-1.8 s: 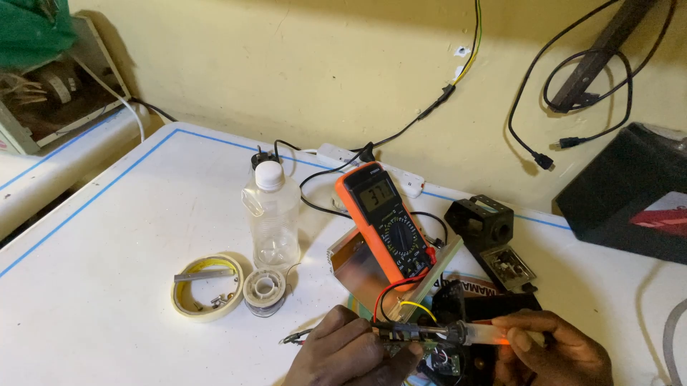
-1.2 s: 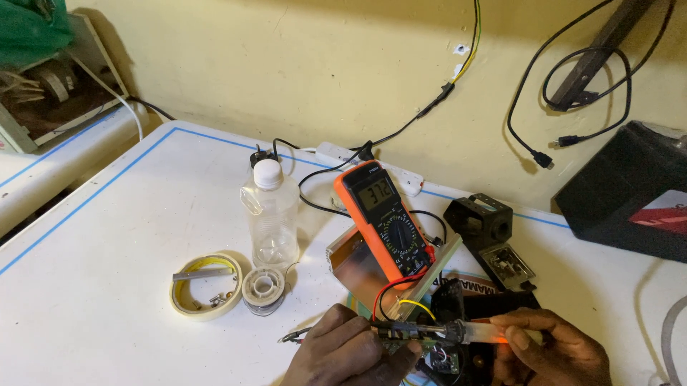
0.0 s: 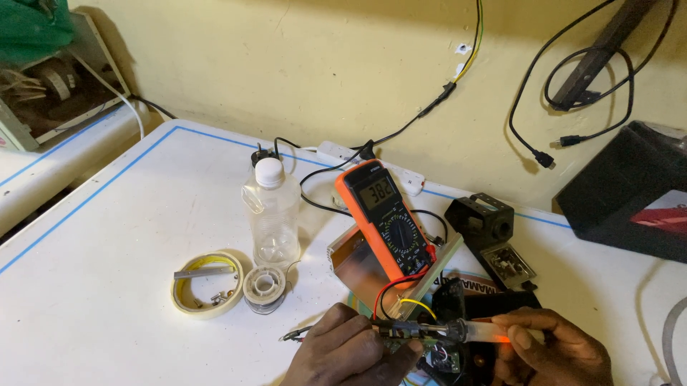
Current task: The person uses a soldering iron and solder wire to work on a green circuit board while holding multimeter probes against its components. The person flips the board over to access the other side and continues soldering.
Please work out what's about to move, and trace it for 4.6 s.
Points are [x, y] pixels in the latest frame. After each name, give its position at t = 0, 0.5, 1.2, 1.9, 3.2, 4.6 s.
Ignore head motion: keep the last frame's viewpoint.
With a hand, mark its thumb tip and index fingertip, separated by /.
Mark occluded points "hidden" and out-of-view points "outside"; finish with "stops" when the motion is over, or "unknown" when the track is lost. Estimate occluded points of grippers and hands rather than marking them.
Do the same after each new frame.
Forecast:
soldering iron with clear handle: [484, 332] [485, 331] [607, 288] [538, 250] stops
left hand: [417, 340]/[413, 344] [417, 341]/[421, 345] [427, 341]/[412, 350] [427, 353]/[427, 364] [391, 365]/[396, 360] [399, 361]/[389, 348]
right hand: [514, 338]/[501, 324] [513, 333]/[502, 322] [629, 293]/[632, 301] [567, 288]/[612, 251] [429, 367]/[422, 352] outside/[418, 355]

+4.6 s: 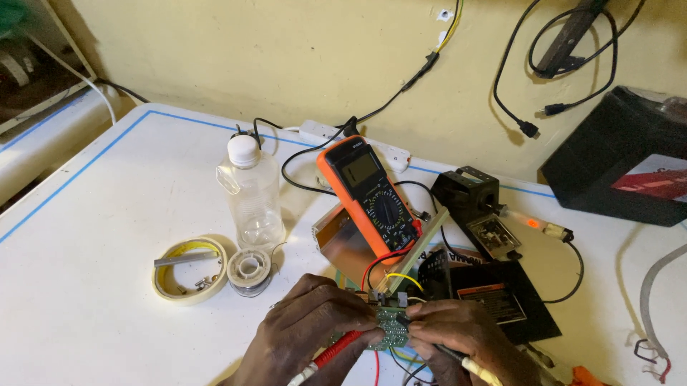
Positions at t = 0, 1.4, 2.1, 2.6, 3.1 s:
green circuit board: [391, 322] [390, 310] [391, 305] [395, 306] [396, 302]
red multimeter probe: [333, 351] [350, 377] [347, 376] [342, 377] hidden
black multimeter probe: [445, 350] [443, 350] [426, 357] [419, 351] [410, 344]
left hand: [385, 335]/[375, 323] [396, 322]/[403, 303] [399, 325]/[405, 307] [399, 326]/[408, 310] [400, 320]/[407, 310]
right hand: [423, 371]/[408, 329] [420, 337]/[412, 326] [414, 373]/[393, 328] [432, 384]/[404, 318] [427, 351]/[426, 311]

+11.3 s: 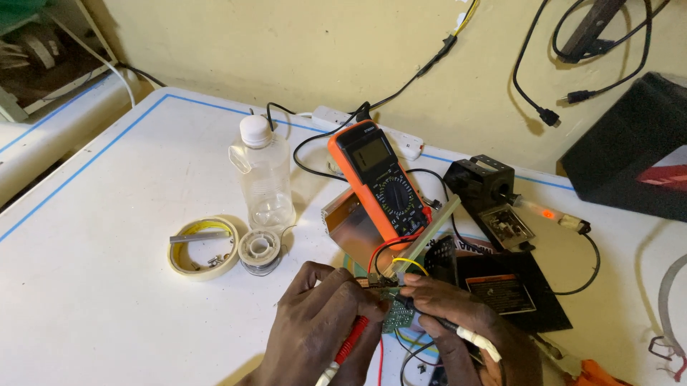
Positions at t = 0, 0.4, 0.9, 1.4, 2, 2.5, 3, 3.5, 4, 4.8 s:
green circuit board: [394, 309] [398, 302] [401, 303] [399, 301] [393, 293] [386, 293] [395, 302] [393, 302] [392, 293] [390, 294]
red multimeter probe: [349, 343] [358, 356] [359, 368] [360, 368] [350, 373] [356, 361] [361, 350] [360, 354] hidden hidden
black multimeter probe: [438, 320] [435, 324] [440, 321] [437, 325] [424, 331] [416, 341] [460, 329] [450, 328] [444, 328] [432, 338]
left hand: [383, 298]/[379, 315] [395, 306]/[406, 281] [399, 303]/[406, 277] [400, 299]/[403, 288] [389, 306]/[404, 290] [403, 305]/[409, 308] [405, 314]/[387, 330] [396, 308]/[378, 334] [395, 301]/[404, 293] [389, 298]/[408, 302]
right hand: [439, 331]/[413, 306] [422, 321]/[416, 302] [433, 322]/[424, 302] [426, 326]/[423, 302] [417, 326]/[412, 294] [432, 323]/[422, 293] [439, 329]/[429, 309] [434, 335]/[414, 312] [420, 325]/[417, 301] [411, 335]/[407, 306]

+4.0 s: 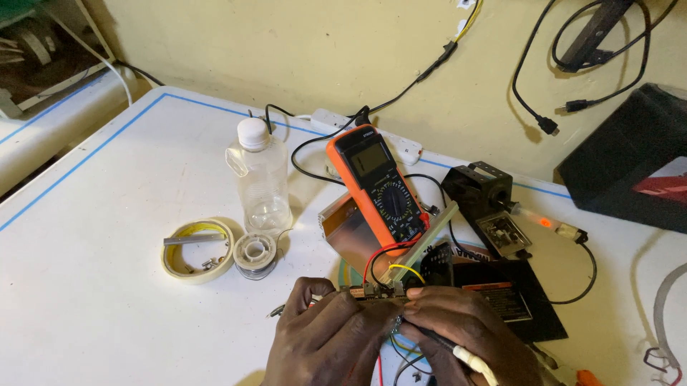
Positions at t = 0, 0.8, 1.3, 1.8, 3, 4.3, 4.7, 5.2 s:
black multimeter probe: [438, 339] [426, 349] [426, 357] [432, 350] [437, 354] [433, 353] [441, 352] [444, 352]
left hand: [389, 310]/[399, 302] [382, 308]/[402, 312] [399, 309]/[397, 325] [389, 322]/[398, 325] [394, 331]/[386, 336] [387, 330]/[385, 336] stops
right hand: [414, 335]/[411, 311] [405, 345]/[401, 316] [408, 350]/[419, 350] [412, 349]/[409, 333] [424, 351]/[418, 338] [407, 335]/[412, 343] [415, 329]/[422, 343] [419, 329]/[429, 339]

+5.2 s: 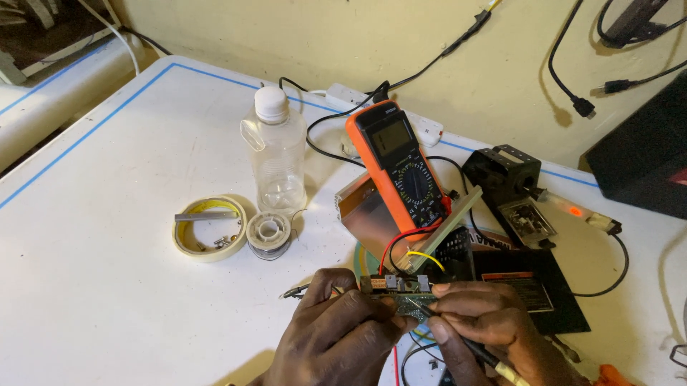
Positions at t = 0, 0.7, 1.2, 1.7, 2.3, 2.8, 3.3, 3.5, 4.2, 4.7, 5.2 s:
green circuit board: [407, 300] [408, 299] [405, 295] [406, 285] [407, 285] [406, 284] [406, 286] [404, 284] [422, 302] [418, 295] [411, 283]
red multimeter probe: hidden hidden [348, 375] hidden hidden hidden hidden hidden [370, 366] [366, 368] [363, 368]
black multimeter probe: [468, 343] [464, 347] [464, 339] [460, 336] [456, 339] [450, 336] [447, 341] [466, 334] [462, 309] [447, 308] [445, 318]
left hand: [409, 317]/[408, 324] [411, 316]/[411, 318] [412, 313]/[414, 308] [420, 310]/[435, 292] [415, 313]/[432, 295] [417, 306]/[437, 291] [416, 310]/[436, 297] [416, 302]/[429, 287] [409, 306]/[428, 282] [382, 317]/[424, 288] [391, 307]/[415, 296]
right hand: [441, 318]/[453, 329] [439, 318]/[432, 305] [423, 316]/[439, 334] [425, 318]/[432, 312] [416, 320]/[438, 312] [457, 339]/[437, 290] [442, 342]/[439, 312] [455, 339]/[442, 309] [446, 304]/[439, 288] [437, 307]/[431, 285] [457, 340]/[436, 288]

